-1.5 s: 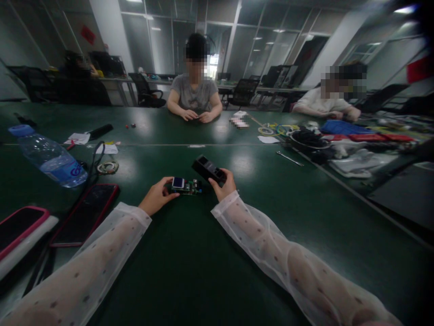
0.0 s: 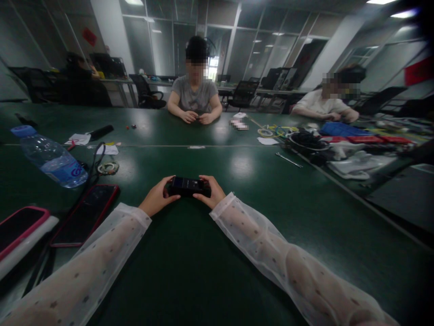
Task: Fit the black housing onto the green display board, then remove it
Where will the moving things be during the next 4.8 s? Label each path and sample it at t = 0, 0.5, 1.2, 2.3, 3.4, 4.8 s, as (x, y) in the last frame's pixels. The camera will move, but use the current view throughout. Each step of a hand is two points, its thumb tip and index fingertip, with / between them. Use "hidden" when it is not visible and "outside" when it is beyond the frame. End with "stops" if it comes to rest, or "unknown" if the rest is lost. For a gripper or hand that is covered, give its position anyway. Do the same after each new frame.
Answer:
black plastic housing: (189, 187) (189, 186) (206, 176) (208, 172) (188, 186) (205, 171)
right hand: (195, 195)/(199, 177) (196, 196)/(197, 180) (208, 183)/(216, 173) (209, 180)/(218, 171) (197, 193)/(199, 178) (207, 181)/(216, 170)

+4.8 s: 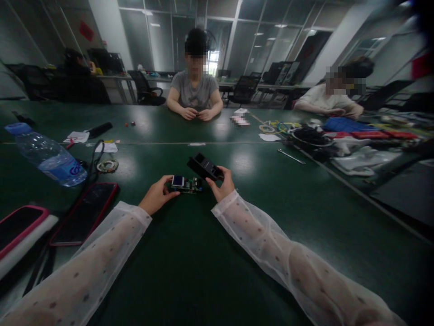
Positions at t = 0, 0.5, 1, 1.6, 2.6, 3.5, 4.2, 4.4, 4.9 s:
black plastic housing: (205, 168) (208, 172) (207, 174) (209, 172) (191, 182) (189, 184) (195, 174) (204, 167) (210, 173)
right hand: (208, 178)/(217, 167) (209, 180)/(218, 170) (208, 181)/(222, 165) (210, 179)/(218, 169) (197, 191)/(198, 173) (197, 194)/(198, 175) (200, 186)/(207, 170) (207, 179)/(217, 166) (211, 180)/(220, 170)

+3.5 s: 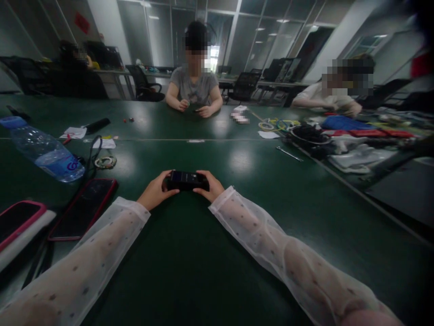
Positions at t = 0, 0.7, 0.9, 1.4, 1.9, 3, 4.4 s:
black plastic housing: (188, 180) (194, 171) (203, 164) (209, 170) (209, 170) (190, 175) (190, 175)
right hand: (195, 190)/(197, 172) (199, 182)/(206, 167) (206, 176)/(216, 163) (209, 177)/(219, 167) (209, 177)/(220, 165) (197, 184)/(201, 168) (196, 185)/(201, 169)

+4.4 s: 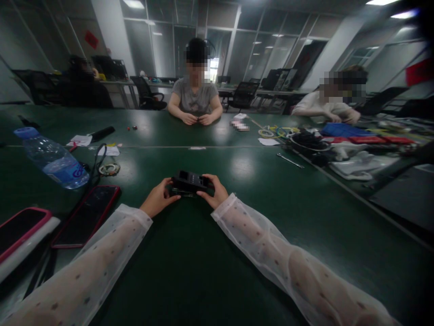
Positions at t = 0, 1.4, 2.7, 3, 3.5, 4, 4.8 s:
black plastic housing: (192, 181) (208, 169) (190, 186) (190, 186) (190, 186) (193, 183) (211, 175)
right hand: (198, 192)/(203, 176) (211, 180)/(221, 169) (197, 195)/(198, 178) (197, 196)/(198, 179) (197, 197)/(198, 179) (198, 193)/(201, 177) (213, 182)/(221, 172)

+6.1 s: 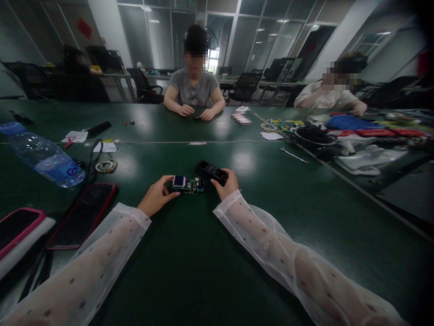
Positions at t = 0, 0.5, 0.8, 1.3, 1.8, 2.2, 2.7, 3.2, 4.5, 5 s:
black plastic housing: (212, 173) (196, 175) (193, 178) (190, 184) (190, 184) (190, 184) (190, 185) (193, 182) (212, 173) (212, 173)
right hand: (213, 180)/(222, 170) (203, 186)/(209, 170) (200, 188)/(204, 171) (198, 193)/(199, 175) (198, 194)/(198, 174) (198, 194)/(198, 176) (198, 195)/(198, 177) (199, 192)/(201, 175) (213, 181)/(224, 168) (213, 181)/(222, 169)

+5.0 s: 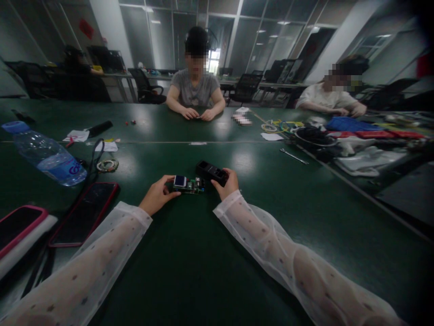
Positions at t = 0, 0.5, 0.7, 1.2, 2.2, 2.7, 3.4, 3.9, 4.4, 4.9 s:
black plastic housing: (212, 173) (212, 167) (201, 170) (193, 180) (191, 183) (193, 184) (211, 166) (213, 173) (213, 173) (196, 176)
right hand: (213, 181)/(223, 169) (213, 176)/(224, 166) (207, 181)/(215, 167) (200, 189)/(204, 172) (198, 194)/(199, 177) (199, 193)/(201, 176) (213, 177)/(224, 165) (213, 180)/(224, 169) (213, 180)/(222, 170) (202, 185)/(208, 169)

